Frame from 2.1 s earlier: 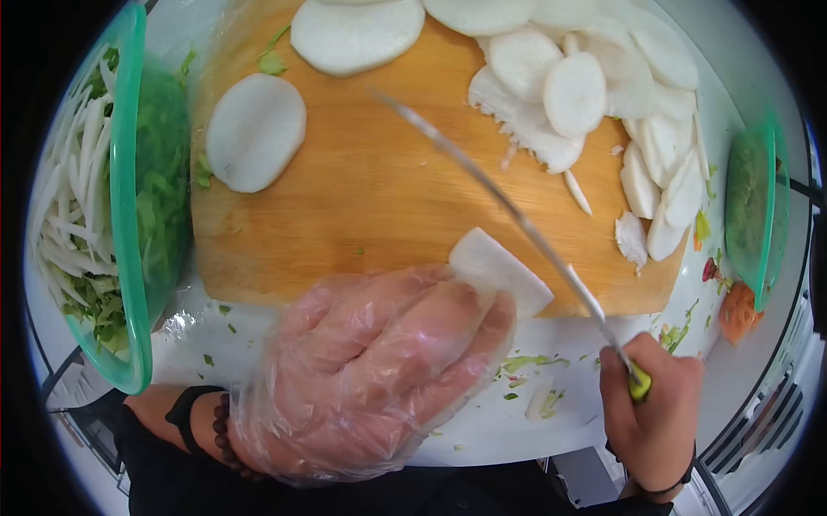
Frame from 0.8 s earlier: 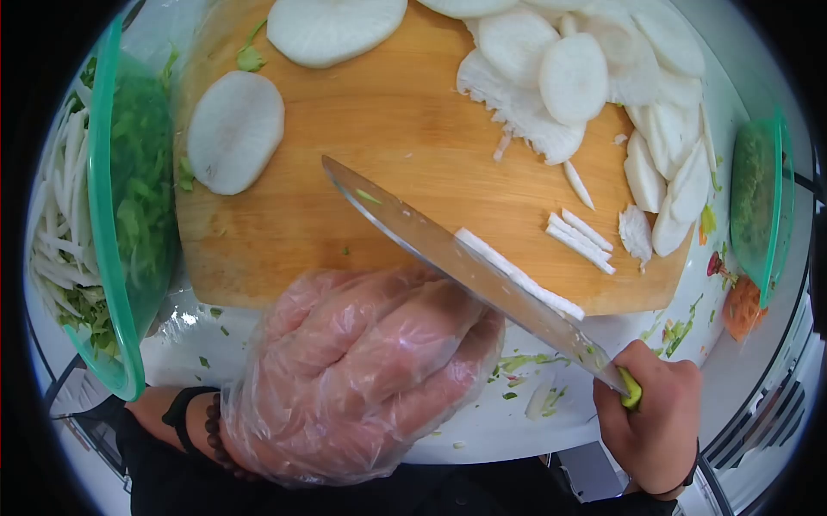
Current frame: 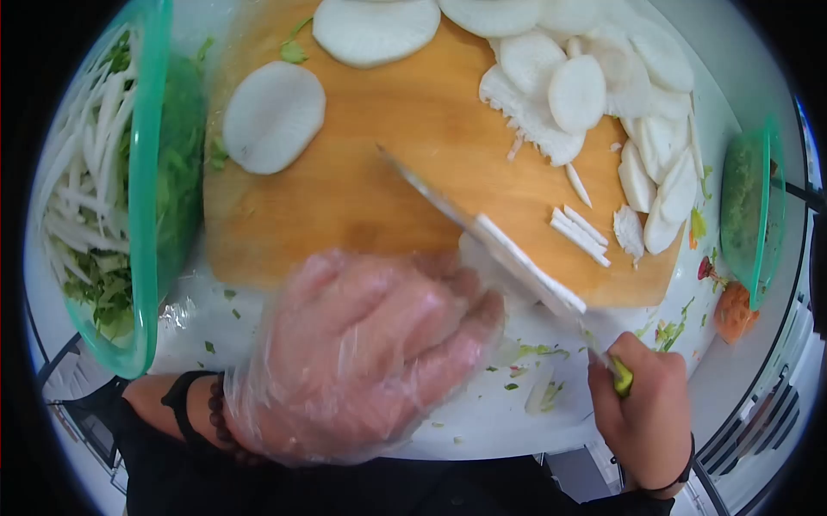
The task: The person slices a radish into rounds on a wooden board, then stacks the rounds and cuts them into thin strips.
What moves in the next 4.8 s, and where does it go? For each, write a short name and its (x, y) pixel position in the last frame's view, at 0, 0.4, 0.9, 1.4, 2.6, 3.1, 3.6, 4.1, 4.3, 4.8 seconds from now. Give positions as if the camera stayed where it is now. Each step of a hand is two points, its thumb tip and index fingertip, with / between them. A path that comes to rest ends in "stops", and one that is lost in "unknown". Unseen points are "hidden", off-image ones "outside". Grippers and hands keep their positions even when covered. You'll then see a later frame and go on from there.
large knife with green handle: (523, 268) (601, 187) (540, 238) (517, 230) (544, 247) (530, 239) (541, 268) (571, 274) (546, 292) (547, 273)
partly cut white radish slice: (498, 268) (508, 271) (502, 257) (502, 254) (497, 264) (503, 269) (493, 274) (499, 283) stops
left hand: (405, 356)/(457, 319) (419, 302)/(460, 303) (415, 311)/(457, 296) (428, 308)/(461, 294) (427, 318)/(458, 297) (445, 324)/(469, 296) (437, 323)/(457, 297) (442, 327)/(472, 304) (440, 325)/(471, 304) (440, 331)/(470, 312)
right hand: (596, 364)/(613, 366) (615, 327)/(633, 341) (578, 359)/(597, 365) (568, 346)/(592, 353) (568, 363)/(589, 377) (569, 347)/(599, 372) (563, 371)/(582, 391) (582, 363)/(599, 378) (568, 386)/(585, 403) (572, 362)/(588, 367)

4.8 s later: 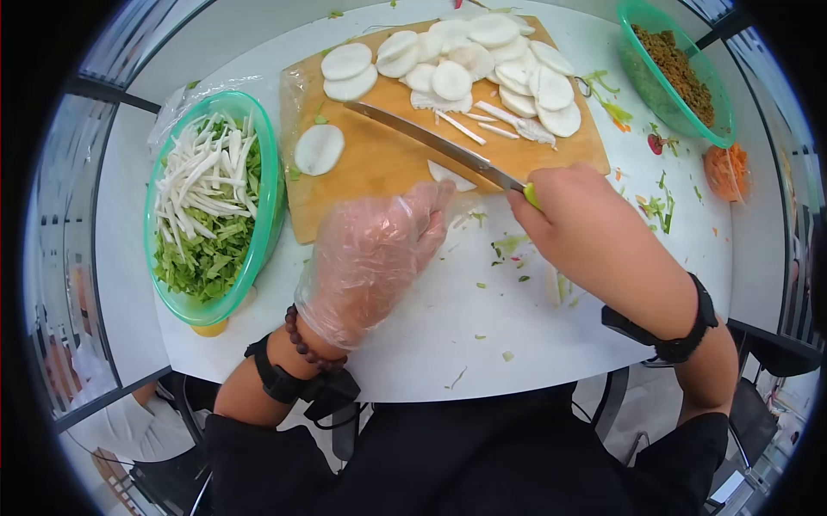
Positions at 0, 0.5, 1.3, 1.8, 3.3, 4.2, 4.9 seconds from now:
large knife with green handle: (472, 160) (477, 184) (475, 179) (455, 172) (469, 182) (518, 173) (558, 161)
bunch of thin radish strips: hidden (458, 151) (458, 151) (458, 151) (458, 151) (451, 163) (458, 125)
left hand: (433, 217)/(443, 198) (430, 217)/(443, 199) (428, 246)/(450, 194) (436, 250)/(456, 199) (432, 250)/(451, 196) (476, 278)/(510, 220) (467, 148)/(467, 114)
right hand: (525, 206)/(554, 219) (537, 232)/(565, 254) (526, 228)/(560, 250) (512, 222)/(536, 233) (521, 236)/(552, 254) (568, 187)/(586, 179) (617, 178)/(628, 171)

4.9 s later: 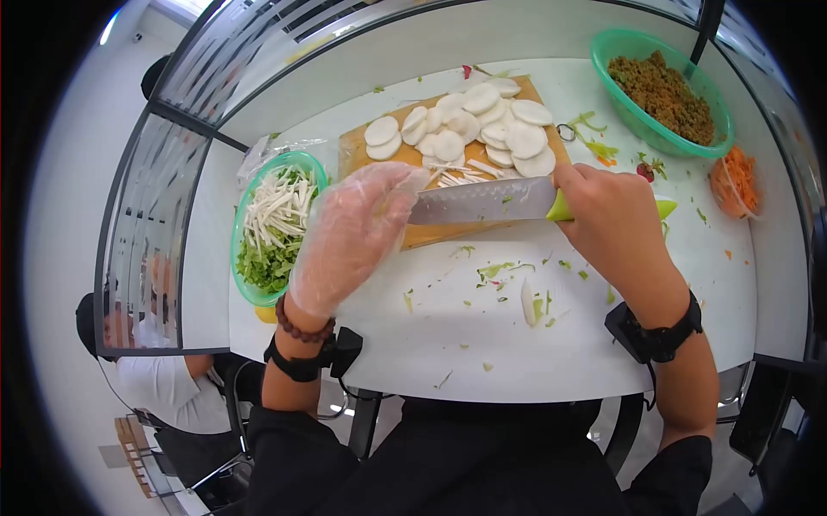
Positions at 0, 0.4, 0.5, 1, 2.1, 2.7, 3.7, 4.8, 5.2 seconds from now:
large knife with green handle: (519, 199) (504, 199) (501, 199) (495, 191) (500, 197) stops
left hand: (411, 194)/(419, 174) (531, 432)/(587, 408) (509, 421)/(550, 376) (337, 269)/(348, 201) (339, 266)/(358, 201) (266, 341)/(288, 203) (224, 391)/(265, 229) (443, 297)/(284, 208) (374, 279)/(263, 222)
right hand: (574, 206)/(576, 197) (559, 206)/(560, 190) (555, 212)/(559, 194) (542, 220)/(558, 193) (406, 386)/(419, 372) (407, 410)/(402, 410) (432, 386)/(429, 374) (398, 400)/(428, 393) (406, 401)/(424, 396)

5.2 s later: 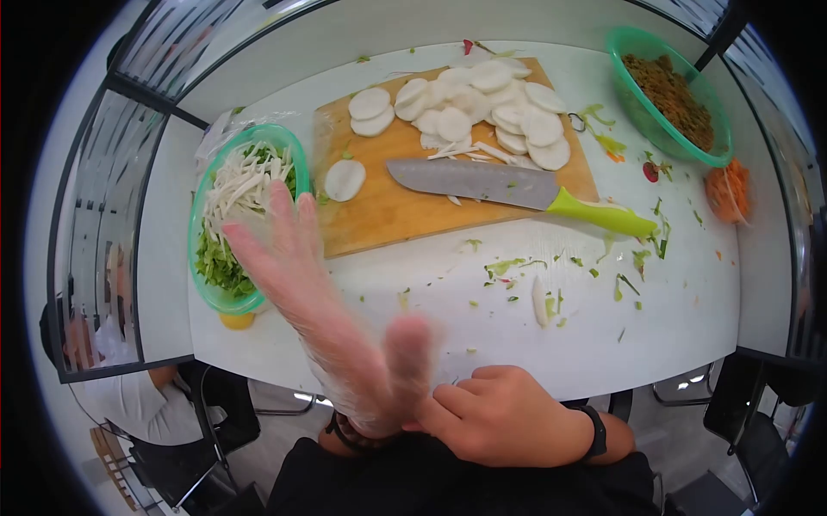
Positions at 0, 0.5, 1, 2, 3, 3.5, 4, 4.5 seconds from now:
large knife with green handle: (517, 188) (517, 188) (561, 134) (582, 136) (571, 152) (580, 141) (509, 158) (497, 201)
round white radish slice: (344, 179) (344, 179) (344, 179) hidden (465, 216) (444, 187) (449, 198) (467, 198)
left hand: (418, 303)/(236, 217) (377, 260)/(352, 193) (423, 228)/(406, 170) (374, 185)/(371, 148) (446, 225)/(442, 163) (442, 213)/(436, 168) (428, 242)/(442, 203) (436, 264)/(460, 214)
right hand: (424, 424)/(444, 417) (616, 247)/(606, 187) (633, 216)/(616, 179) (636, 214)/(618, 188) (615, 215)/(610, 206) (608, 211)/(611, 213) (582, 217)/(591, 211) (575, 250)/(580, 228)

